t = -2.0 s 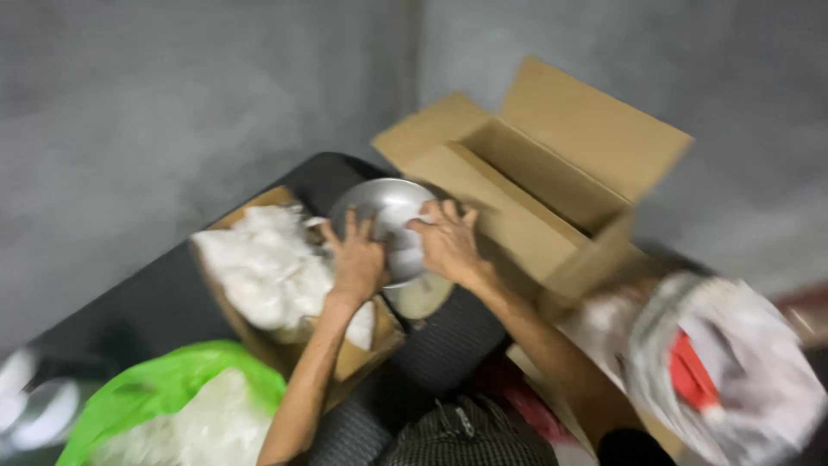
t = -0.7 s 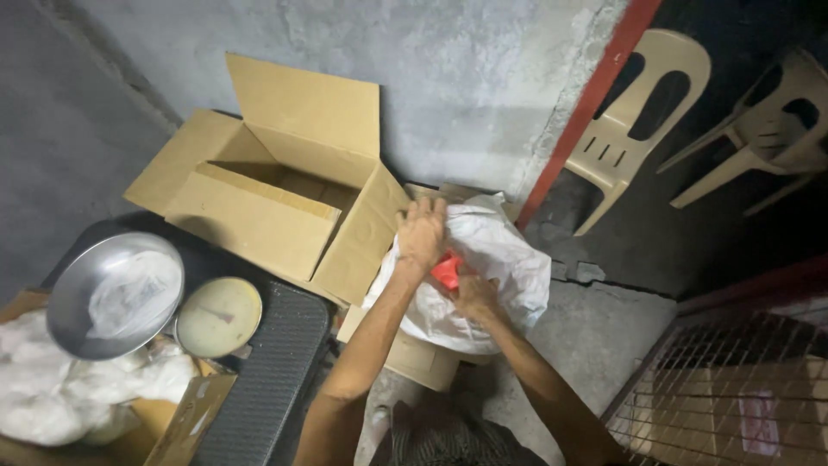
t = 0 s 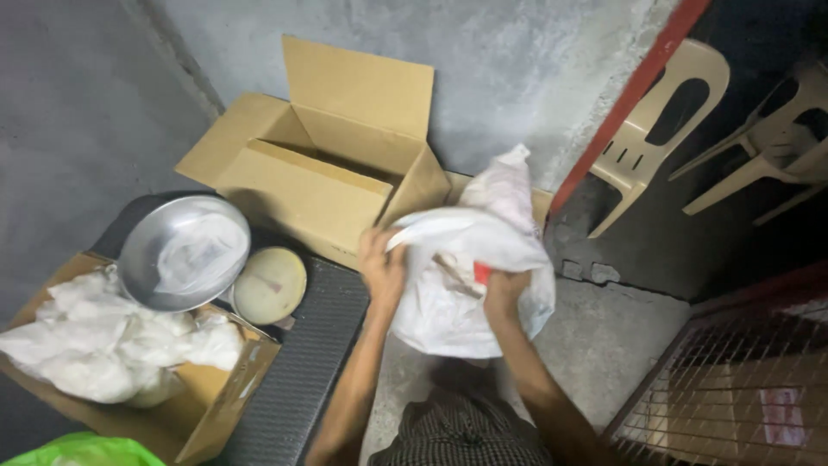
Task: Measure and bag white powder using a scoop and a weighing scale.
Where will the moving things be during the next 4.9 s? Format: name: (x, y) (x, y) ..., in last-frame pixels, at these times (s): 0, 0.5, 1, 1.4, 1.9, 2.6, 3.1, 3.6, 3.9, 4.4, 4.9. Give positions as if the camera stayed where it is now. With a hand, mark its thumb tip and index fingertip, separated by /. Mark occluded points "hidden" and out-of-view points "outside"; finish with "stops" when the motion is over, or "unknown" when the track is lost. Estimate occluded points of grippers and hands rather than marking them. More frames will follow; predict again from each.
red plastic scoop: (484, 272) (511, 251) (512, 227) (506, 226) (506, 250) (498, 261) (502, 265) (545, 283) (517, 288) (495, 279) (487, 272)
white woven sack: (471, 269) (496, 265) (509, 250) (511, 253) (502, 261) (507, 258) (508, 267) (508, 268) (507, 271) (512, 267) (512, 266)
left hand: (405, 241)/(399, 228) (452, 223)/(448, 201) (431, 255)/(425, 238) (435, 253)/(427, 241) (408, 295)/(392, 288) (421, 278)/(413, 279) (411, 286)/(406, 283) (416, 280)/(400, 283) (416, 280)/(403, 284) (431, 271)/(420, 273) (438, 275)/(424, 272)
right hand: (499, 252)/(505, 244) (509, 268)/(532, 254) (525, 241)/(524, 235) (521, 243)/(513, 240) (523, 270)/(515, 266) (505, 290)/(509, 266) (524, 279)/(517, 259) (570, 295)/(564, 276) (535, 297)/(530, 282) (505, 287)/(501, 275) (497, 283)/(493, 268)

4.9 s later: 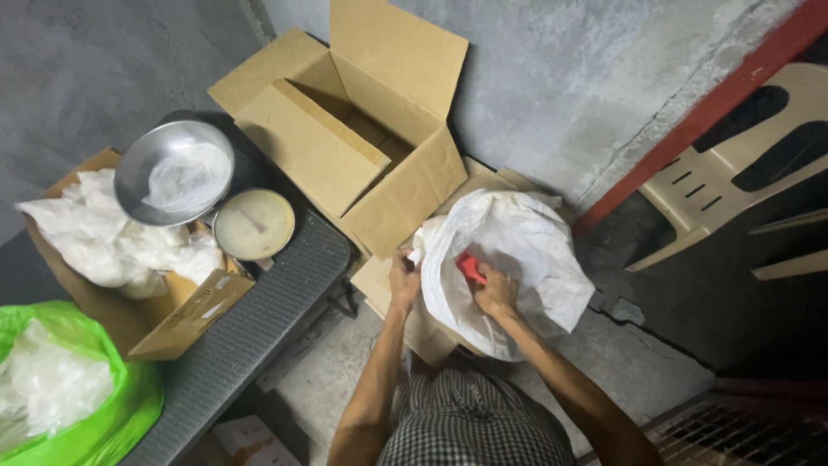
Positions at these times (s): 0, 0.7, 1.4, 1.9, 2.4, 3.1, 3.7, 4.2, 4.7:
red plastic scoop: (471, 268) (495, 270) (514, 270) (518, 274) (522, 270) (529, 269) (499, 243) (470, 219) (277, 174)
white woven sack: (502, 269) (503, 266) (492, 254) (489, 257) (493, 255) (496, 250) (480, 259) (437, 244) (437, 244)
small clear plastic bag: (188, 177) (188, 177) (188, 177) (188, 177) (188, 177) (188, 177) (188, 177) (188, 177) (217, 177)
left hand: (423, 256)/(411, 250) (410, 236)/(402, 223) (424, 217)/(429, 191) (438, 229)/(447, 212) (467, 247)/(466, 243) (463, 267)/(471, 233) (425, 247)/(431, 224) (206, 198)/(196, 179) (183, 176)/(165, 172)
right hand: (478, 281)/(478, 265) (507, 292)/(517, 285) (528, 291)/(538, 282) (528, 295)/(541, 287) (535, 298)/(548, 289) (544, 295)/(556, 285) unknown

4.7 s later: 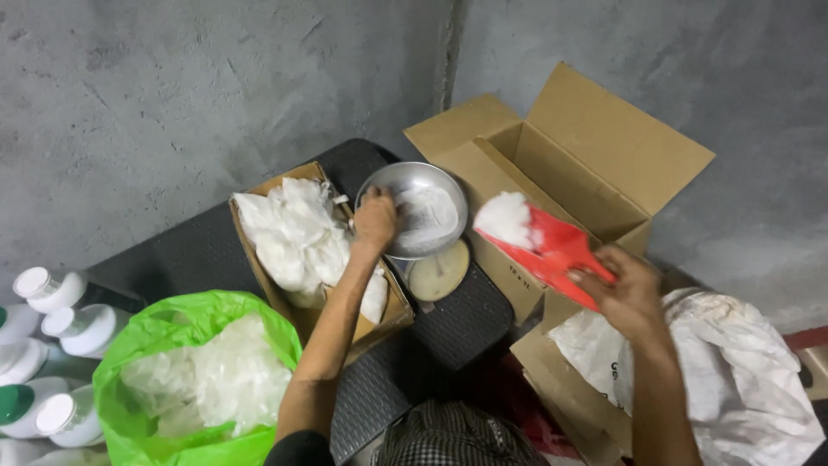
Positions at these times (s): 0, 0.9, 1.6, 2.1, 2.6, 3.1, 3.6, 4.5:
red plastic scoop: (545, 249) (435, 204) (440, 188) (430, 187) (440, 184) (457, 189) (609, 261) (691, 366)
white woven sack: (712, 382) (712, 382) (712, 382) (712, 382) (712, 382) (712, 382) (712, 382) (733, 403)
small clear plastic bag: (424, 214) (413, 212) (415, 214) (416, 213) (420, 212) (422, 209) (438, 201) (438, 201)
left hand: (405, 207)/(387, 196) (400, 175)/(402, 177) (399, 172)/(404, 171) (392, 171)/(397, 167) (396, 174)/(400, 169) (392, 177)/(394, 169) (453, 180)/(454, 165) (623, 375)/(616, 335)
right hand: (574, 274)/(585, 261) (458, 217)/(467, 201) (461, 187)/(447, 182) (456, 190)/(433, 185) (465, 187)/(449, 187) (487, 208)/(471, 190) (640, 300)/(659, 297) (691, 392)/(695, 377)

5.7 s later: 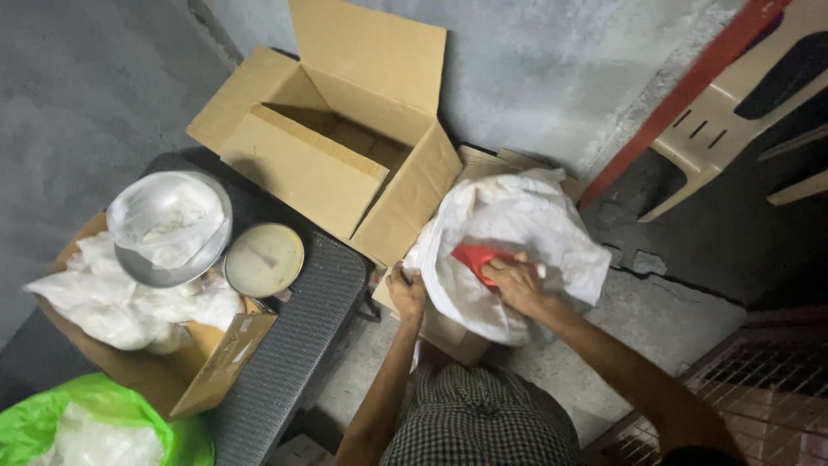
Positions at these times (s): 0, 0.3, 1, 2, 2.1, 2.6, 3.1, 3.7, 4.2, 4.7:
red plastic scoop: (481, 261) (480, 266) (543, 287) (511, 276) (515, 277) (508, 262) (512, 265) (517, 269) (512, 252) (534, 251)
white woven sack: (507, 256) (509, 255) (510, 259) (514, 261) (514, 260) (513, 262) (528, 277) (526, 261) (520, 239) (522, 236)
left hand: (417, 272)/(398, 261) (417, 267)/(408, 260) (416, 263)/(400, 259) (405, 262)/(396, 246) (407, 259)/(397, 243) (435, 214)/(437, 208) (459, 238)/(469, 233) (487, 245)/(468, 197) (472, 204)/(468, 182) (445, 209)/(450, 182)
right hand: (497, 281)/(486, 271) (491, 281)/(483, 266) (571, 295)/(559, 282) (527, 290)/(529, 276) (528, 291)/(531, 274) (517, 275)/(526, 258) (492, 262)/(500, 248) (529, 286)/(539, 278) (522, 272)/(530, 269) (548, 279)/(560, 274)

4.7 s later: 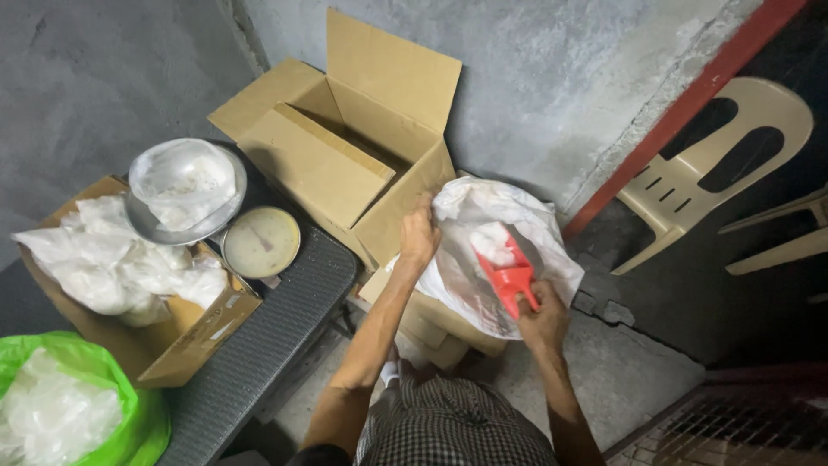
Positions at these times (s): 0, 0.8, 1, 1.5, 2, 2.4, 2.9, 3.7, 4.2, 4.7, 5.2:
red plastic scoop: (507, 268) (520, 275) (516, 257) (384, 231) (273, 201) (238, 199) (192, 181) (143, 175) (148, 173) (137, 170) (208, 165)
white woven sack: (498, 256) (489, 262) (478, 259) (423, 244) stops
small clear plastic bag: (184, 185) (184, 185) (184, 185) (184, 185) (184, 185) (184, 185) (184, 185) (170, 202) (160, 198) (160, 199) (156, 191)
left hand: (429, 219)/(437, 194) (438, 278)/(444, 247) (411, 263)/(409, 239) (274, 247)/(260, 226) (244, 383)/(255, 394) (247, 379)/(258, 387) (80, 225)/(65, 218) (119, 183)/(133, 182) (113, 171)/(122, 168) (116, 175)/(130, 175) (93, 189)/(82, 177)
right hand: (518, 295)/(529, 291) (534, 296)/(548, 289) (540, 282)/(555, 278) (409, 243)/(424, 233) (296, 207)/(308, 200) (257, 197)/(271, 190) (210, 179)/(217, 167) (141, 160)/(134, 159) (147, 158)/(137, 155) (149, 161)/(126, 156) (235, 178)/(244, 164)

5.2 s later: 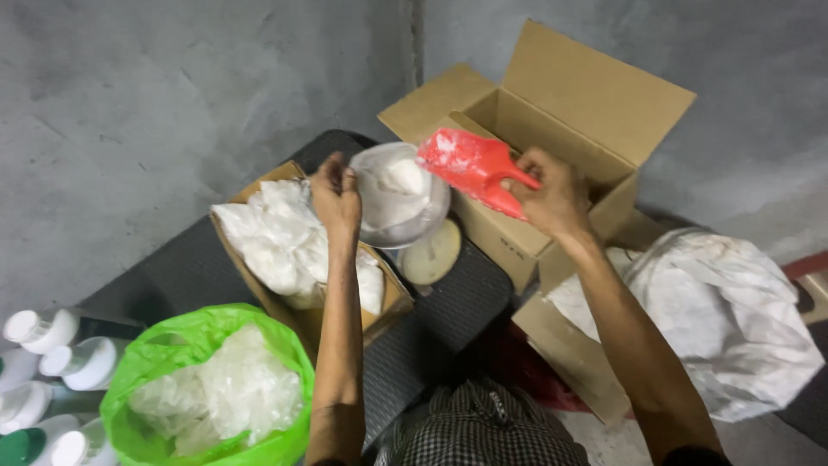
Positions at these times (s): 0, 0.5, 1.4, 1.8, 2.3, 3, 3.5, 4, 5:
red plastic scoop: (475, 167) (735, 271) (718, 318) (696, 320) (696, 320) (696, 320) (696, 320) (696, 320) hidden
white woven sack: (709, 324) (709, 324) (739, 318) (682, 300) (682, 300) (682, 300) (682, 300) (682, 300) hidden
small clear plastic bag: (392, 190) (392, 190) (392, 190) (392, 190) (392, 190) (392, 190) (392, 190) (392, 190) (382, 174)
left hand: (347, 170)/(337, 156) (549, 259)/(544, 249) (700, 287)/(690, 265) (666, 292)/(683, 292) (676, 285)/(681, 287) (703, 311)/(703, 302) (582, 284)/(593, 271) (367, 236)/(357, 226) (340, 163)/(345, 166)
right hand: (505, 185)/(517, 172) (788, 294)/(802, 291) (748, 337)/(753, 322) (825, 309)/(822, 283) (708, 293)/(684, 280) (714, 310)/(698, 302) (712, 253)/(714, 240) (487, 199)/(490, 173) (393, 135)/(394, 133)

